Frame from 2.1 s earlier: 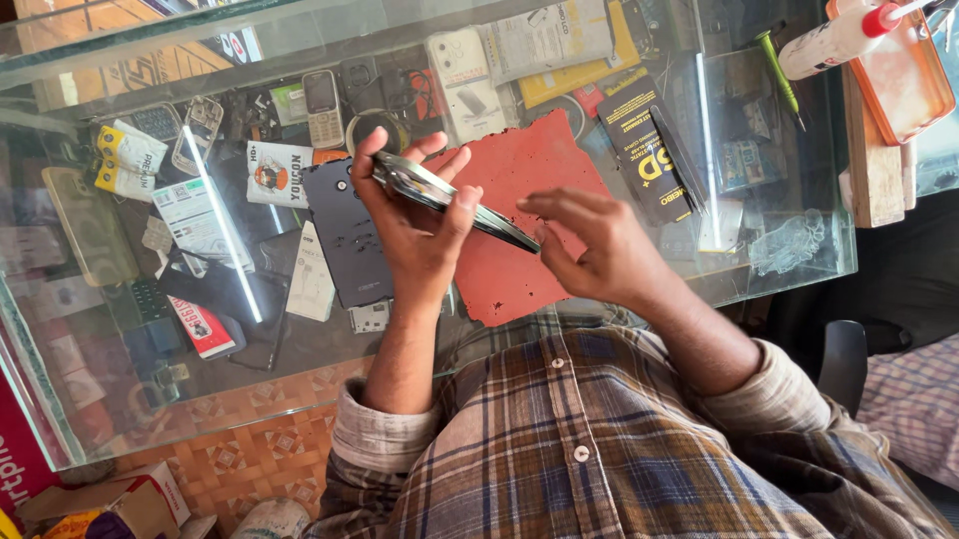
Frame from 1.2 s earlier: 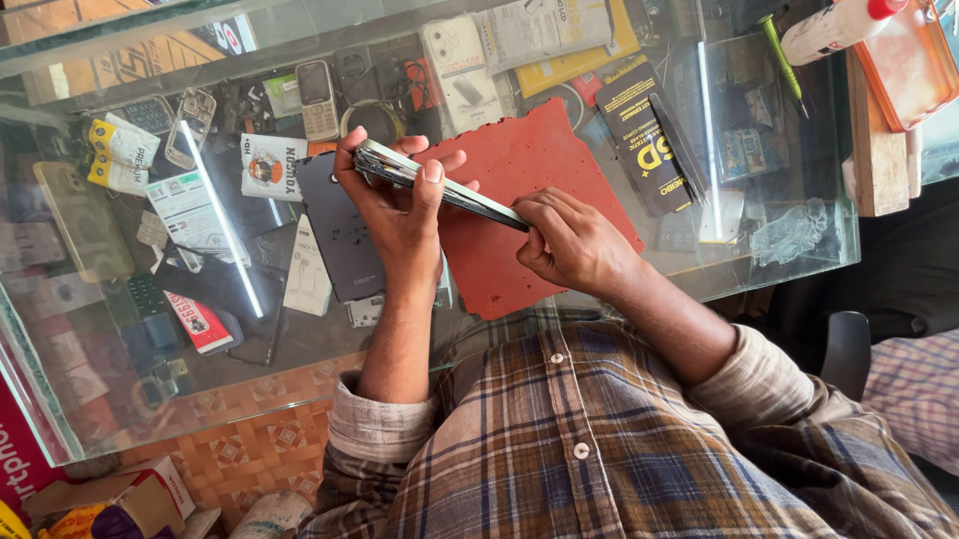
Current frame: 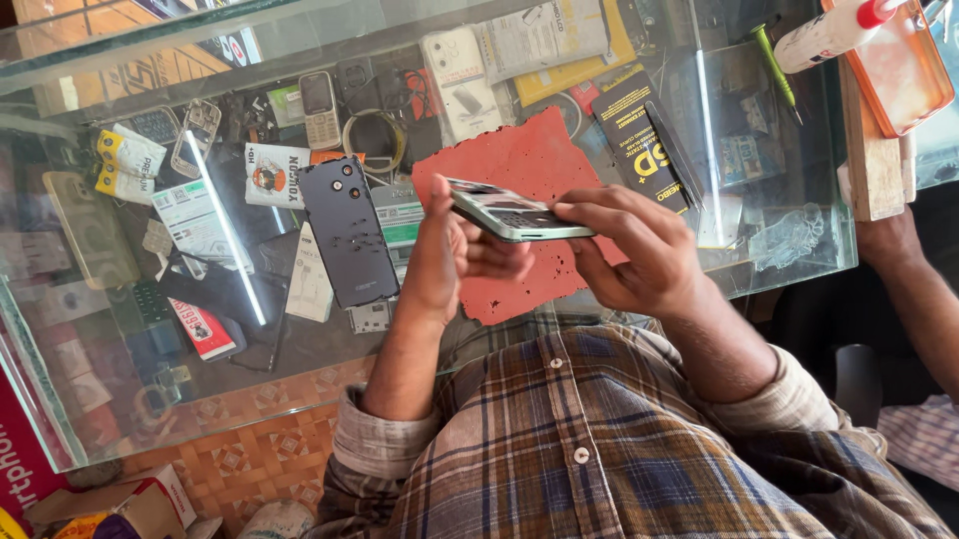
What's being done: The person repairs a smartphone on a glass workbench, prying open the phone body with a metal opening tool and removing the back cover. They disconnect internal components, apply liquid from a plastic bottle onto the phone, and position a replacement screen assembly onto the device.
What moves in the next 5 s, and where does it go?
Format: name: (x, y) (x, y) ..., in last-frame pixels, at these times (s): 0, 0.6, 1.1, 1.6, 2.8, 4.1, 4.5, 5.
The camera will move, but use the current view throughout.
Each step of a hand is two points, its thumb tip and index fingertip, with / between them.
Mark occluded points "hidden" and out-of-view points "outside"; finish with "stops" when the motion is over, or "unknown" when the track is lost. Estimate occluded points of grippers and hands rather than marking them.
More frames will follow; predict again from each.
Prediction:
smartphone body with light green frame: (512, 211) (533, 216) (554, 213) (552, 209) (552, 196) (524, 199) (502, 190) (535, 205)
black metal tweezers: (673, 157) (673, 157) (673, 157) (673, 157) (673, 157) (673, 157) (677, 148) (785, 107)
left hand: (434, 177)/(499, 202) (589, 242)/(522, 208) (602, 236)/(563, 226) (597, 244)/(586, 201) (606, 227)/(588, 196) (568, 208)/(523, 191) (557, 194)/(493, 193) (576, 207)/(529, 209)
right hand: (570, 230)/(563, 202) (586, 243)/(577, 214) (596, 235)/(580, 210) (598, 242)/(595, 209) (613, 250)/(589, 201) (721, 175)/(712, 178) (687, 178)/(704, 169) (740, 168)/(737, 137)

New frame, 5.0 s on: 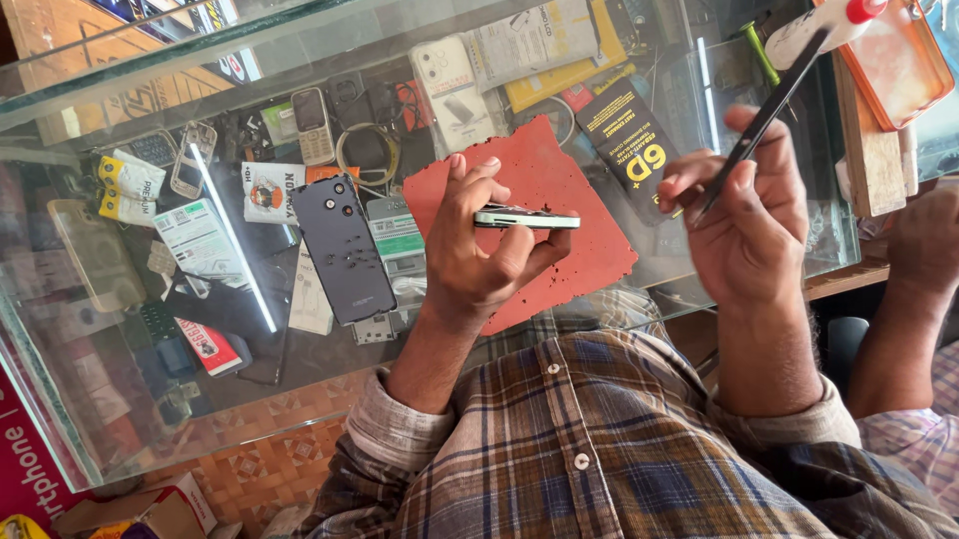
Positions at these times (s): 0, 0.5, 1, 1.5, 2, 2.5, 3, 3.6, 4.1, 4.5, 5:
smartphone body with light green frame: (524, 219) (538, 226) (526, 223) (513, 213) (512, 206) (510, 212) (511, 216) (510, 202) (511, 210) (492, 214) (492, 215)
black metal tweezers: (760, 124) (705, 256) (671, 270) (568, 308) (619, 301) (643, 263) (636, 264) (550, 294) (637, 245) (652, 246) (637, 263)
left hand: (567, 218)/(516, 224) (583, 232)/(536, 226) (585, 234)/(535, 222) (549, 220)/(520, 208) (556, 215)/(500, 196) (568, 224)/(503, 206) (568, 223)/(510, 210) (547, 211)/(508, 195) (570, 218)/(504, 205) (547, 213)/(477, 207) (549, 220)/(469, 207)
right hand: (729, 173)/(726, 141) (617, 243)/(658, 216) (587, 242)/(623, 236) (544, 251)/(554, 257) (562, 233)/(577, 240) (570, 233)/(604, 225) (571, 231)/(598, 230) (536, 245)/(543, 245) (562, 218)/(579, 217) (590, 226)/(611, 221) (561, 229)/(584, 226)

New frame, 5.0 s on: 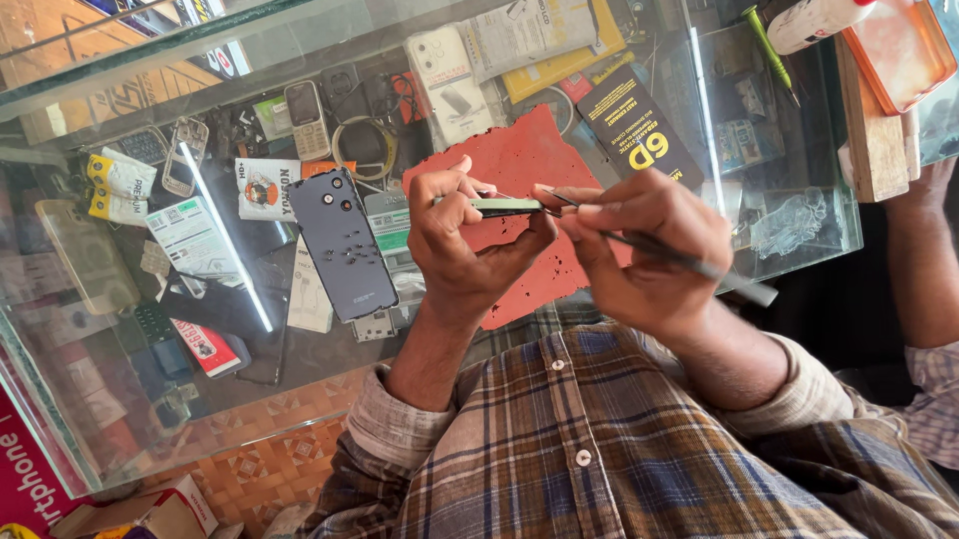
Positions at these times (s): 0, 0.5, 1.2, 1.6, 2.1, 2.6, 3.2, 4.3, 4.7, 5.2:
smartphone body with light green frame: (496, 207) (491, 192) (480, 202) (492, 219) (496, 226) (501, 227) (509, 222) (489, 225) (481, 221) (494, 200)
black metal tweezers: (664, 250) (574, 289) (649, 198) (646, 241) (655, 257) (653, 265) (584, 309) (632, 260) (609, 176) (624, 226)
left hand: (554, 211)/(473, 199) (558, 218)/(468, 184) (523, 209)/(433, 197) (465, 210)/(434, 206) (482, 212)/(466, 203) (490, 213)/(469, 212) (499, 212)/(471, 212) (470, 212)/(453, 213) (474, 205)/(453, 205) (475, 184)/(453, 187)
right hand: (568, 220)/(592, 216) (539, 224)/(545, 227) (578, 204)/(594, 192) (567, 239)/(583, 224) (571, 247)/(587, 233) (560, 245)/(584, 236) (535, 249)/(551, 252) (553, 244)/(575, 236) (562, 196)/(566, 182) (574, 219)/(587, 205)

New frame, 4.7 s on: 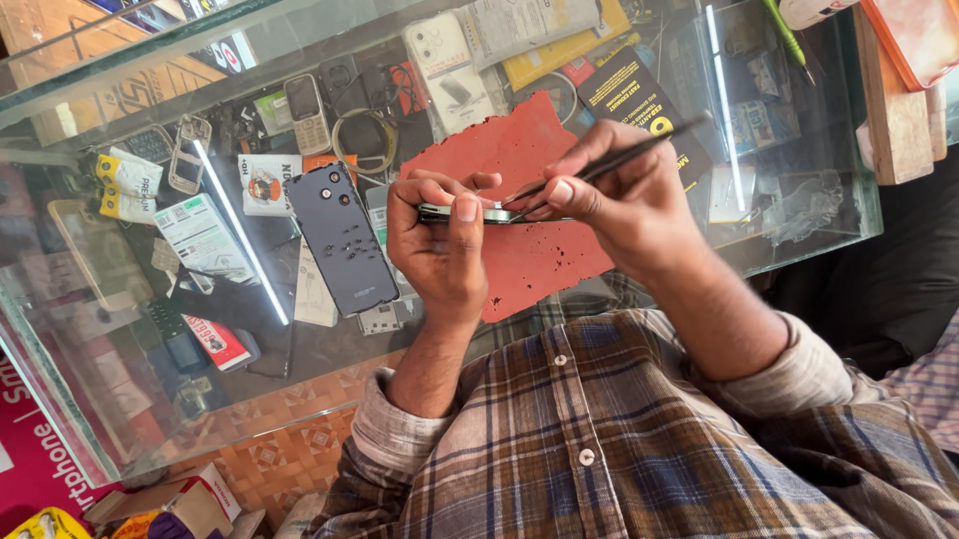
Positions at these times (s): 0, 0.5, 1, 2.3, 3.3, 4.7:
smartphone body with light green frame: (477, 214) (489, 191) (488, 191) (497, 200) (491, 195) (489, 199)
black metal tweezers: (607, 165) (624, 217) (614, 208) (597, 259) (574, 268) (601, 240)
left hand: (468, 198)/(448, 198) (470, 176)/(448, 179) (467, 176)/(445, 180) (495, 189)/(469, 178) (488, 187)/(473, 179) (482, 188)/(468, 178)
right hand: (558, 186)/(563, 172) (572, 210)/(586, 195) (560, 207)/(574, 193) (527, 222)/(555, 218) (509, 214)/(532, 214) (529, 220)/(552, 207)

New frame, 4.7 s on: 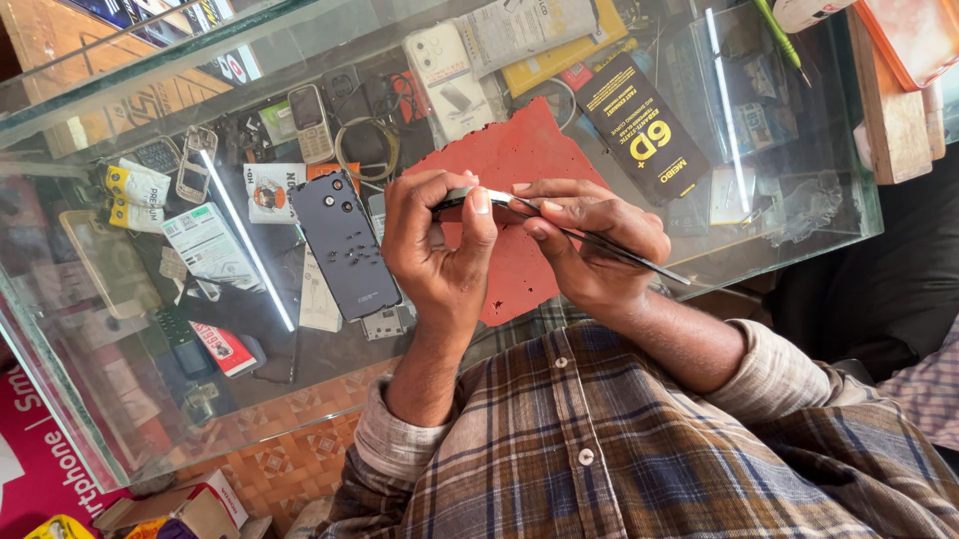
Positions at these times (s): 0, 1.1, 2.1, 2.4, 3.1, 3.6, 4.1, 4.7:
black metal tweezers: (599, 243) (592, 193) (613, 234) (592, 270) (601, 209) (624, 235) (618, 232) (622, 194)
left hand: (482, 193)/(468, 183) (493, 193)/(467, 178) (488, 191)/(464, 176) (492, 193)/(467, 176) (495, 192)/(468, 168) (483, 193)/(456, 158) (482, 190)/(457, 159) (490, 192)/(456, 150)
right hand: (528, 224)/(551, 211) (539, 201)/(552, 184) (544, 222)/(562, 210) (534, 222)/(554, 222) (540, 205)/(561, 203) (557, 216)/(576, 217) (545, 216)/(561, 204) (552, 199)/(567, 193)

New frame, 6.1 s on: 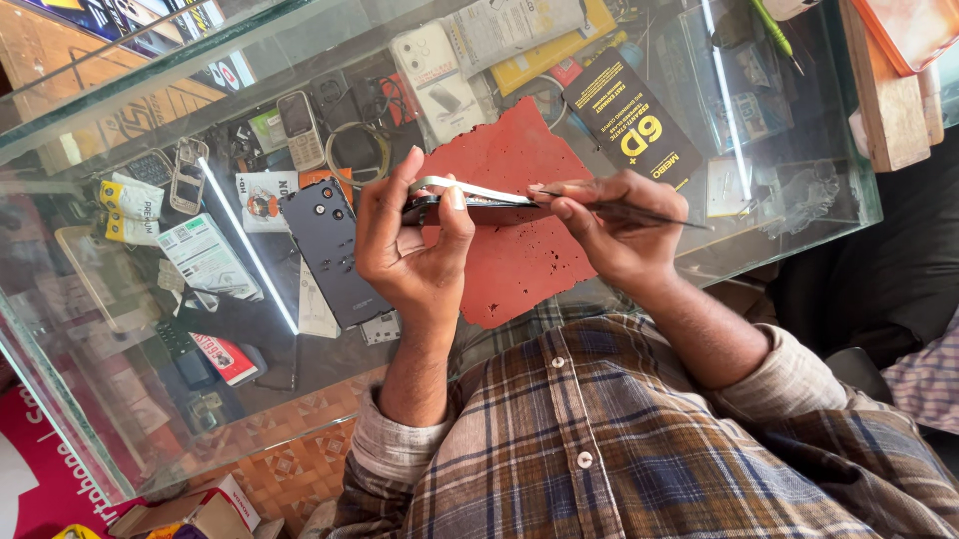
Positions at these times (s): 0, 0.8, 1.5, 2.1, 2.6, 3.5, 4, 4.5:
smartphone body with light green frame: (477, 199) (471, 199) (456, 201) (465, 216) (482, 219) (490, 210) (492, 218) (490, 219)
black metal tweezers: (622, 211) (598, 200) (603, 252) (591, 260) (538, 267) (558, 264) (563, 269) (563, 277)
left hand: (450, 192)/(417, 151) (447, 190)/(415, 154) (395, 202)/(374, 142) (369, 193)/(417, 131) (405, 189)/(447, 137) (509, 227)/(464, 150) (511, 236)/(468, 158) (501, 243)/(473, 183)
right hand: (563, 199)/(576, 204) (539, 195)/(554, 190) (547, 237)/(554, 214) (526, 262)/(533, 230) (505, 280)/(508, 236) (536, 248)/(530, 224) (535, 255)/(526, 230) (531, 262)/(519, 233)

